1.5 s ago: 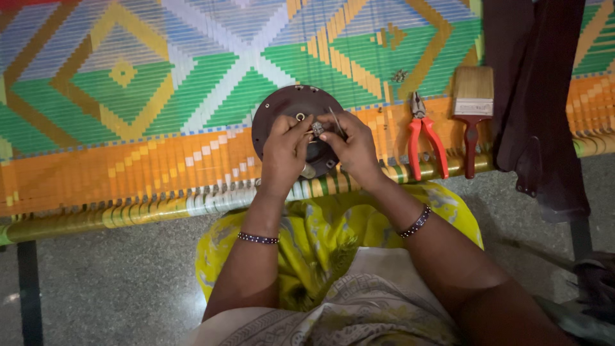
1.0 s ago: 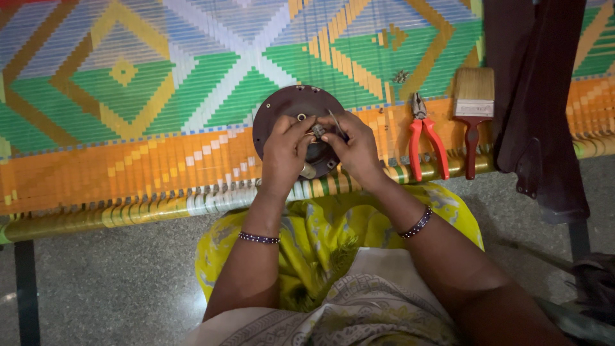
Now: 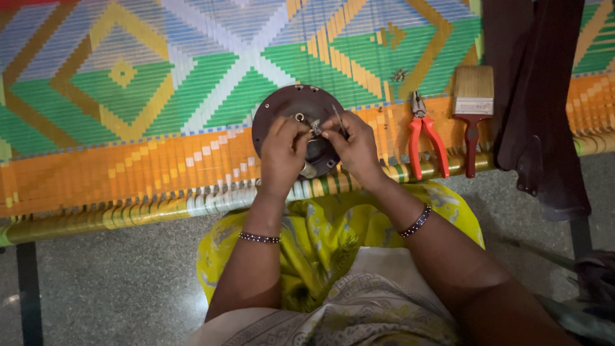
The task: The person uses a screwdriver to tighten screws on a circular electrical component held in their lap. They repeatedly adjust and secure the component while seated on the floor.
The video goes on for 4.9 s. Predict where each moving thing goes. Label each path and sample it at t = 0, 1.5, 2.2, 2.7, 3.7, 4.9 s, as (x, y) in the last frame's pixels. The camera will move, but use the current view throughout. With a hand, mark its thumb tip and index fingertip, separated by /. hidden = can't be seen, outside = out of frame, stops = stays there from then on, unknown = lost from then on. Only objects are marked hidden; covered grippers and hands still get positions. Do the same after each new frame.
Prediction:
black-handled screwdriver: (342, 126) (335, 128) (336, 131) (340, 128) (340, 128) (400, 108)
left hand: (307, 135)/(304, 130) (307, 139)/(303, 133) (307, 137)/(303, 131) (307, 134)/(303, 128) (309, 131)/(313, 116) (313, 132)/(316, 117)
right hand: (326, 132)/(326, 128) (320, 138)/(316, 118) (319, 139)/(316, 119) (323, 133)/(327, 113) (323, 134)/(326, 116) (397, 118)/(406, 117)

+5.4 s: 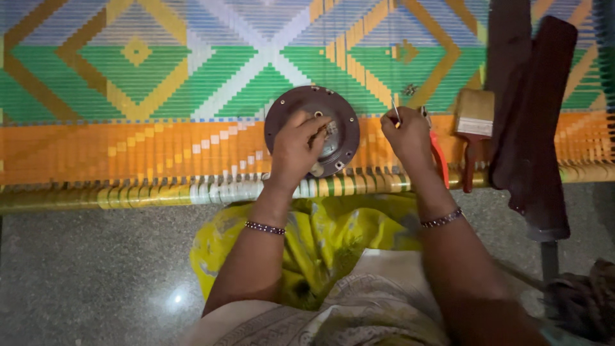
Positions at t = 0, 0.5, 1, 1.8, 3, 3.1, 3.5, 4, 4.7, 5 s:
black-handled screwdriver: (397, 117) (356, 136) (356, 136) (362, 128) (357, 148) (357, 148) (356, 143) (358, 143) (364, 145) (380, 145)
right hand: (386, 119)/(389, 119) (339, 133)/(340, 127) (338, 133)/(339, 126) (341, 130)/(347, 125) (342, 131)/(343, 123) (342, 129)/(343, 123) (339, 123)/(346, 123) (342, 122)/(350, 121) (353, 131)/(362, 110) (384, 145)/(394, 108)

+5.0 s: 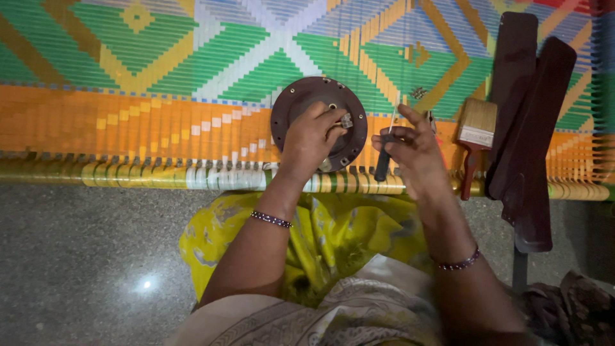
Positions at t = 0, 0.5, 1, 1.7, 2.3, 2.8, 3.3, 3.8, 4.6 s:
black-handled screwdriver: (386, 147) (429, 142) (417, 121) (406, 118) (404, 118) (403, 117) (397, 118) (396, 118) (392, 116)
right hand: (391, 147)/(404, 112) (408, 141)/(405, 126) (395, 137)/(406, 118) (385, 124)/(404, 109) (381, 123)/(397, 109) (382, 122)/(397, 109) (378, 124)/(393, 112) (377, 123)/(391, 111) (374, 122)/(388, 109)

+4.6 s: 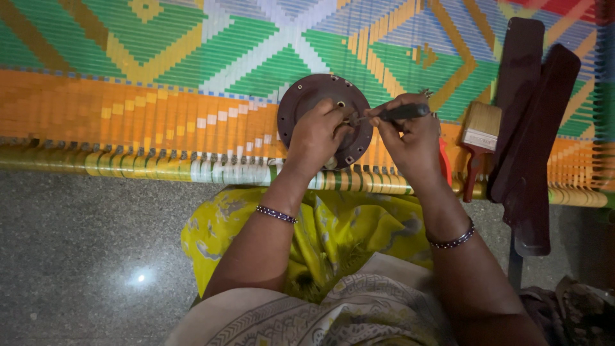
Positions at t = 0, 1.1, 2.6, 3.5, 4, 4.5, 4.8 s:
right hand: (378, 118)/(392, 106) (371, 119)/(386, 103) (373, 127)/(380, 111) (381, 118)/(400, 88) (383, 115)/(395, 93) (391, 112)/(396, 84) (388, 108)/(399, 92)

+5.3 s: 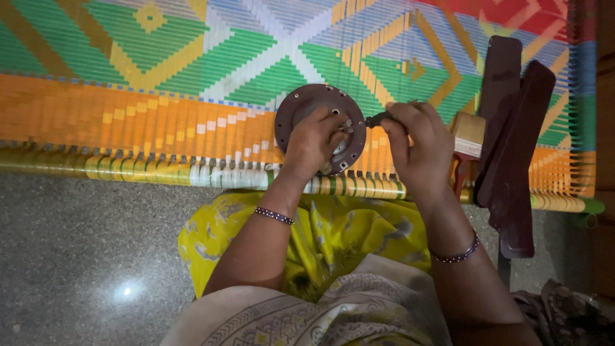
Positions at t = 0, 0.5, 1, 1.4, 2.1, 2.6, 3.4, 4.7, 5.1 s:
right hand: (382, 120)/(391, 102) (391, 126)/(410, 116) (391, 125)/(407, 116) (389, 124)/(407, 114) (371, 130)/(387, 113) (371, 135)/(374, 97) (381, 121)/(382, 100) (389, 122)/(395, 107) (380, 118)/(394, 106)

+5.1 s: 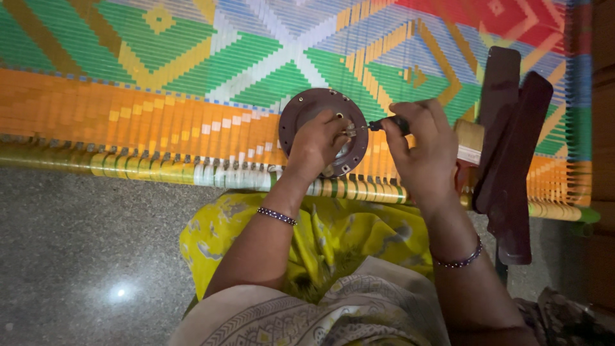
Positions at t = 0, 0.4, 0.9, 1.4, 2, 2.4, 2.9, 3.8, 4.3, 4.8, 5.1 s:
right hand: (381, 122)/(396, 111) (391, 134)/(394, 112) (380, 130)/(410, 136) (380, 127)/(401, 122) (401, 130)/(394, 127) (399, 129)/(392, 127) (398, 129)/(392, 128) (392, 131)/(383, 126) (392, 137)/(380, 129) (375, 133)/(383, 117) (388, 127)/(392, 106)

